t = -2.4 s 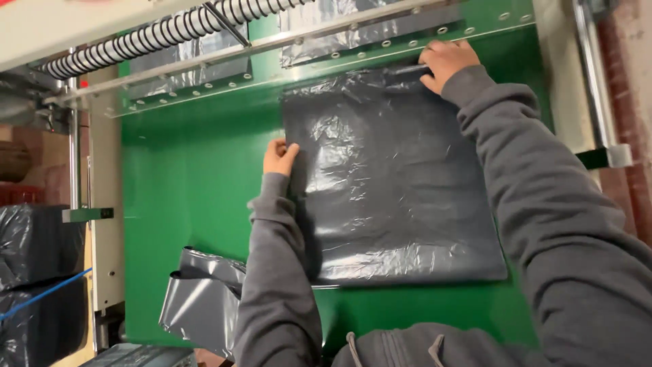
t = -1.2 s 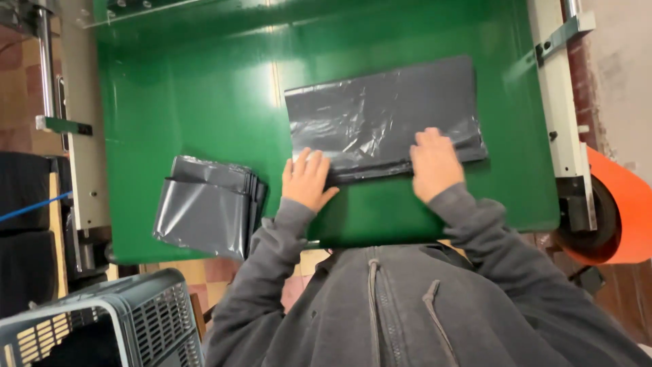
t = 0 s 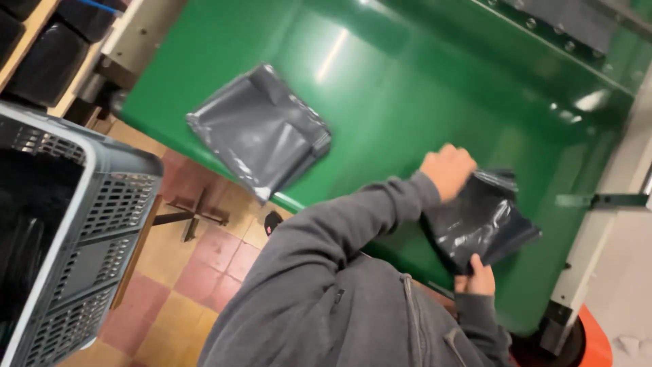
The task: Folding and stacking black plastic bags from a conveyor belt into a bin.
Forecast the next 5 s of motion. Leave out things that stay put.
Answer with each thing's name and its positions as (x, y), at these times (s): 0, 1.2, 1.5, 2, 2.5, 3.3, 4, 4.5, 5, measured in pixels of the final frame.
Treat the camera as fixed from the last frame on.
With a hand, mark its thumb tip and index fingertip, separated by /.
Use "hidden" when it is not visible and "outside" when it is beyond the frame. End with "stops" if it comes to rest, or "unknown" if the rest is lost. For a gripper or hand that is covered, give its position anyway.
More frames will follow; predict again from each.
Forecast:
bundle of black plastic bags: (481, 222) (352, 101) (338, 104) (334, 136) outside outside hidden hidden hidden
bundle of black plastic bags: (260, 133) (320, 145) (334, 147) (351, 152) (26, 271) hidden hidden hidden hidden
bundle of black plastic bags: outside outside outside outside outside outside outside (313, 59) (365, 22)
bundle of black plastic bags: (504, 32) (504, 32) (504, 32) (504, 32) (504, 32) (504, 32) (504, 32) (480, 150) (546, 113)
left hand: (464, 172)/(465, 167) (296, 84)/(291, 80) (282, 47)/(280, 69) (310, 108)/(301, 96) unknown
right hand: (479, 251)/(479, 254) (401, 115)/(406, 107) (383, 121)/(389, 114) (372, 131)/(383, 95) (23, 250)/(21, 218) (245, 270)/(243, 269) (431, 254)/(426, 246) (442, 255)/(430, 250) (649, 188)/(619, 151)

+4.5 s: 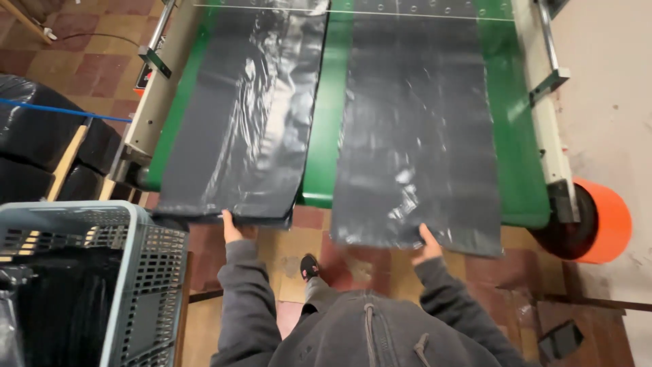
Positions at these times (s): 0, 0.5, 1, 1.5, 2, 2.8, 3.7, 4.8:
bundle of black plastic bags: (250, 117) (258, 73) (282, 61) (305, 88) (303, 88) (292, 82) (284, 71) (278, 111)
bundle of black plastic bags: (418, 133) (440, 79) (455, 80) stops
left hand: (221, 205)/(235, 208) (223, 120)/(229, 121) (223, 86)/(204, 80) (244, 105)/(236, 116) (235, 90)/(230, 89) (218, 82)/(238, 88) (249, 130)/(249, 115) (269, 165)/(267, 169)
right hand: (423, 222)/(414, 225) (510, 89)/(479, 77) (339, 120)/(346, 121) (366, 93)/(371, 95) (349, 34)/(358, 10) (327, 130)/(317, 122) (327, 44)/(336, 27) (275, 163)/(273, 150)

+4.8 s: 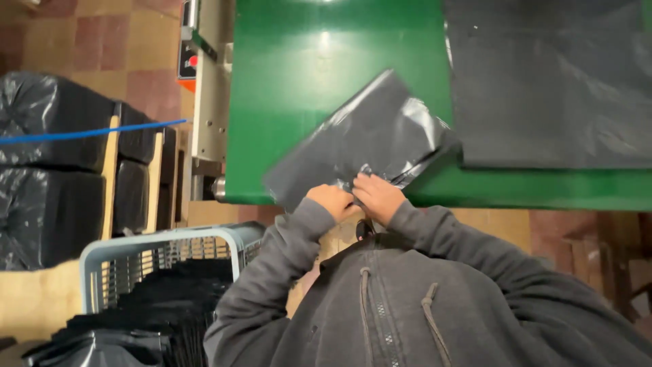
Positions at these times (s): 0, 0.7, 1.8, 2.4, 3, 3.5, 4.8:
bundle of black plastic bags: (359, 143) (339, 177) (315, 161) stops
bundle of black plastic bags: (555, 82) (555, 82) (445, 60) (447, 106) (442, 111) (464, 119) (496, 150)
left hand: (350, 202)/(344, 203) (298, 173)/(285, 171) (419, 89)/(397, 85) (411, 139)/(401, 149) (507, 59)/(502, 37) (375, 47)/(383, 56) (521, 111)/(490, 120)
right hand: (358, 201)/(354, 187) (477, 179)/(475, 170) unknown

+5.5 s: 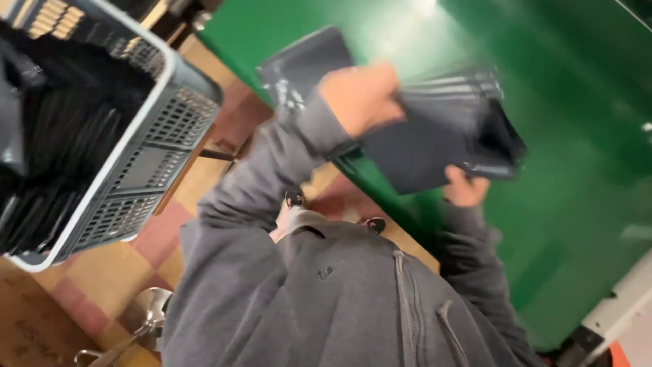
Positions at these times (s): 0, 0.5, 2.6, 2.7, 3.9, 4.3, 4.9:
bundle of black plastic bags: (304, 71) (365, 128) hidden hidden hidden hidden hidden
bundle of black plastic bags: (443, 131) (368, 112) hidden hidden hidden hidden hidden
bundle of black plastic bags: hidden hidden (400, 77) (392, 91) outside (454, 46) (435, 58)
bundle of black plastic bags: hidden hidden (551, 260) (554, 271) outside stops
left hand: (402, 120)/(391, 93) (353, 71)/(336, 66) (259, 175)/(252, 151) (236, 175)/(242, 168) (394, 56)/(386, 30) (460, 79)/(468, 49) outside
right hand: (453, 177)/(464, 170) (382, 142)/(403, 127) (459, 327)/(453, 311) (474, 344)/(467, 329) (518, 121)/(551, 115) (529, 32)/(568, 4) (473, 137)/(468, 115)

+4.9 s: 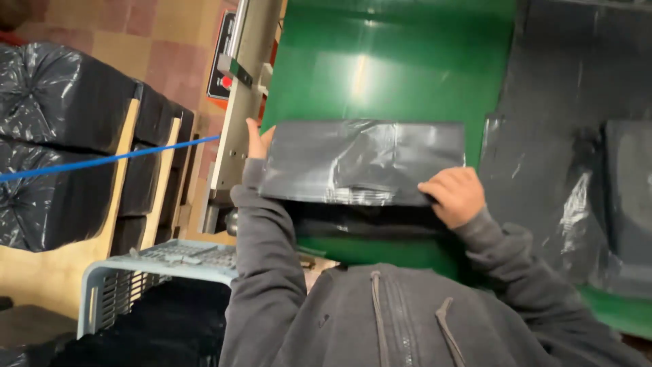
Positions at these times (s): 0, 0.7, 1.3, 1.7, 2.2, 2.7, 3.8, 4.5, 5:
bundle of black plastic bags: (365, 168) (374, 173) (394, 206) (374, 189) stops
bundle of black plastic bags: (576, 163) (576, 163) (576, 163) (588, 146) (590, 116) (614, 63) (557, 125) (640, 211) (620, 244)
left hand: (247, 110)/(266, 111) (327, 222)/(321, 217) (330, 193)/(319, 191) (438, 132)/(438, 100) (463, 77)/(456, 68) (457, 147)/(432, 151) (470, 97)/(489, 99) (473, 241)/(476, 213) (517, 204)/(518, 214)
right hand: (434, 191)/(419, 181) (372, 225)/(366, 194) (412, 234)/(406, 233) (606, 197)/(644, 201) (590, 159)/(592, 160) (617, 57)/(626, 58) (570, 57)/(573, 40) (559, 247)/(563, 217) (551, 281)/(550, 266)

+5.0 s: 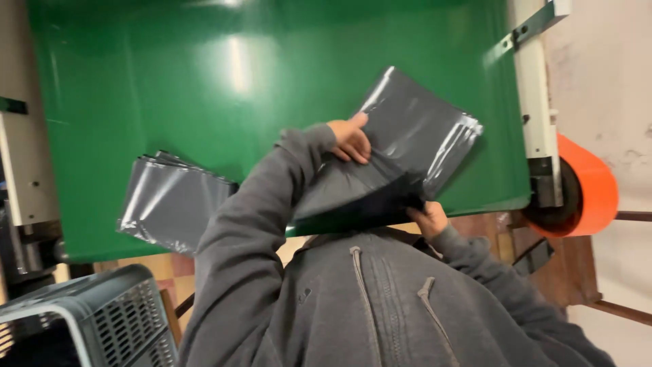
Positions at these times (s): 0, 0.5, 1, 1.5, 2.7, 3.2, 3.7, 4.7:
bundle of black plastic bags: (173, 202) (173, 202) (173, 202) (259, 167) outside hidden hidden hidden
bundle of black plastic bags: (397, 153) (417, 141) (283, 138) (268, 143) outside outside hidden hidden
left hand: (351, 146)/(363, 156) (370, 120)/(357, 117) (195, 180)/(181, 167) (218, 133)/(202, 134) unknown
right hand: (410, 211)/(407, 199) (438, 177)/(433, 182) (342, 149)/(340, 137) (298, 159)/(304, 140) outside outside (278, 252)/(277, 254) (455, 180)/(443, 171)

